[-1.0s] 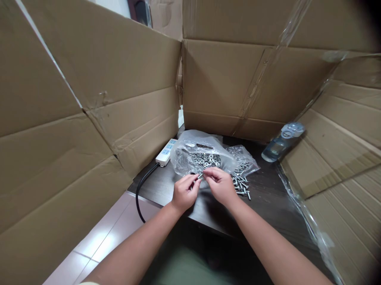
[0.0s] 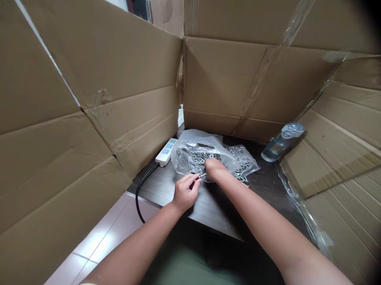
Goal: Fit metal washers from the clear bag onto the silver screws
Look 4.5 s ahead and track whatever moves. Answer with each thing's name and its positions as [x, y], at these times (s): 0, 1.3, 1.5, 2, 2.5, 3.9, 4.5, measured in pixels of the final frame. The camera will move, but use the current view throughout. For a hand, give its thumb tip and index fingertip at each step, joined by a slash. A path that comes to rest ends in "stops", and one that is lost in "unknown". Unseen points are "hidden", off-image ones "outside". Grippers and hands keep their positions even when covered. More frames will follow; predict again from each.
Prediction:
silver screw: [202, 177] [214, 191] [214, 192] [214, 194] [214, 196] [214, 193] [214, 192]
left hand: [200, 181]/[202, 175] [213, 192]/[214, 191] [214, 193]/[214, 192] [214, 197]/[213, 192] [212, 197]/[216, 195] [212, 194]/[214, 192] [213, 194]/[214, 191]

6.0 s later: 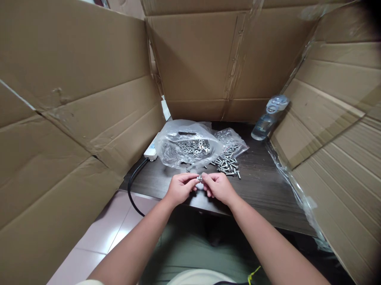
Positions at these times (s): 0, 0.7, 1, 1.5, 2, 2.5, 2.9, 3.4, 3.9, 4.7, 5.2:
right hand: [202, 174]/[202, 186] [207, 169]/[204, 179] [201, 178]/[202, 181] [201, 181]/[201, 176] [202, 177]/[201, 176] [204, 174]/[202, 178] [203, 171]/[203, 184] [201, 176]/[202, 183] [200, 180]/[200, 179] [202, 174]/[203, 184] [200, 181]/[200, 179]

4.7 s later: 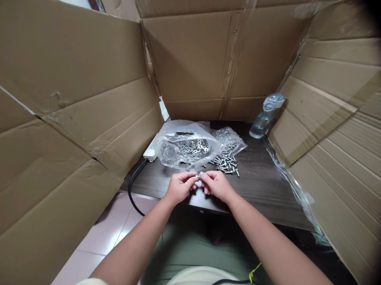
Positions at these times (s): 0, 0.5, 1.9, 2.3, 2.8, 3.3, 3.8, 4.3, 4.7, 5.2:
right hand: [201, 173]/[202, 183] [199, 180]/[199, 178] [199, 175]/[201, 183] [199, 181]/[197, 175] [200, 176]/[199, 176] [199, 178]/[199, 176] [201, 174]/[200, 177] [201, 173]/[200, 181] stops

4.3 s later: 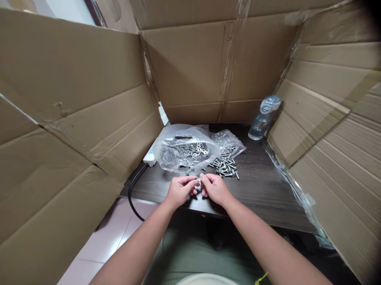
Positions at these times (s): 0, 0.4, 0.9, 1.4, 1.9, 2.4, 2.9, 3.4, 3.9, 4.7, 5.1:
silver screw: [198, 180] [198, 179] [198, 179] [198, 179] [198, 180] [197, 180] [198, 179] [199, 181] [197, 181] [198, 181] [192, 172]
small metal washer: [199, 180] [199, 179] [198, 179] [198, 179] [198, 180] [197, 180] [198, 179] [199, 181] [197, 181] [197, 181] [191, 172]
left hand: [199, 181]/[199, 180] [199, 182]/[200, 179] [199, 182]/[199, 180] [199, 182]/[199, 180] [199, 182]/[199, 180] [199, 182]/[200, 180] [199, 181]/[200, 180] [199, 183]/[202, 181] [197, 183]/[201, 182] [197, 182]/[200, 181] [193, 174]/[191, 171]
right hand: [200, 177]/[200, 185] [199, 178]/[199, 185] [199, 179]/[199, 185] [199, 180]/[199, 184] [198, 182]/[199, 183] [198, 182]/[199, 182] [199, 181]/[199, 180] [200, 177]/[201, 187] [198, 180]/[198, 186] [201, 175]/[201, 179] [217, 173]/[215, 176]

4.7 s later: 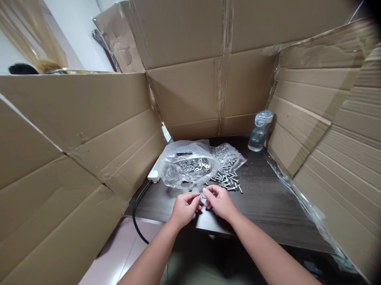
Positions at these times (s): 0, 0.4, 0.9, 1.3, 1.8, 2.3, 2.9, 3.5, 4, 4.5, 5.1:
silver screw: [202, 196] [195, 188] hidden hidden hidden hidden hidden hidden hidden hidden hidden
small metal washer: [201, 196] [195, 188] hidden hidden hidden hidden hidden hidden hidden hidden hidden
handful of silver screws: [229, 181] [229, 181] [229, 181] [229, 182] [228, 183] [231, 180] [242, 178] [208, 198] [215, 197] hidden hidden
silver screw: hidden hidden hidden hidden hidden hidden hidden hidden [224, 182] [208, 191] [192, 191]
left hand: [201, 197]/[203, 196] [197, 189]/[195, 186] [206, 201]/[202, 210] [206, 200]/[198, 212] [206, 200]/[196, 211] [205, 201]/[196, 212] [213, 189]/[206, 201] [206, 178]/[223, 181] [214, 181]/[223, 184] [207, 188]/[209, 195] [189, 192]/[193, 193]
right hand: [204, 190]/[204, 194] [220, 187]/[218, 191] [225, 190]/[223, 188] [228, 186]/[233, 175] [221, 186]/[227, 177] [229, 182]/[228, 180] [239, 171]/[238, 175] [206, 195]/[205, 196] [225, 177]/[223, 175] [216, 194]/[205, 192] [195, 180]/[189, 177]

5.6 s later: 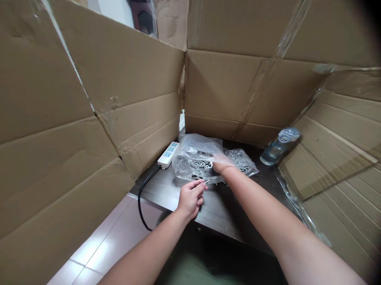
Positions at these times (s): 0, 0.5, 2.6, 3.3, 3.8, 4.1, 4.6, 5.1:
silver screw: [207, 182] [206, 181] [206, 183] [217, 189] [218, 191] [219, 193] [217, 189] [217, 187]
left hand: [206, 184]/[205, 181] [204, 183]/[204, 180] [204, 183]/[204, 181] [217, 188]/[215, 187] [220, 190]/[216, 189] [220, 191]/[216, 189] [218, 190]/[216, 188] [219, 188]/[214, 186]

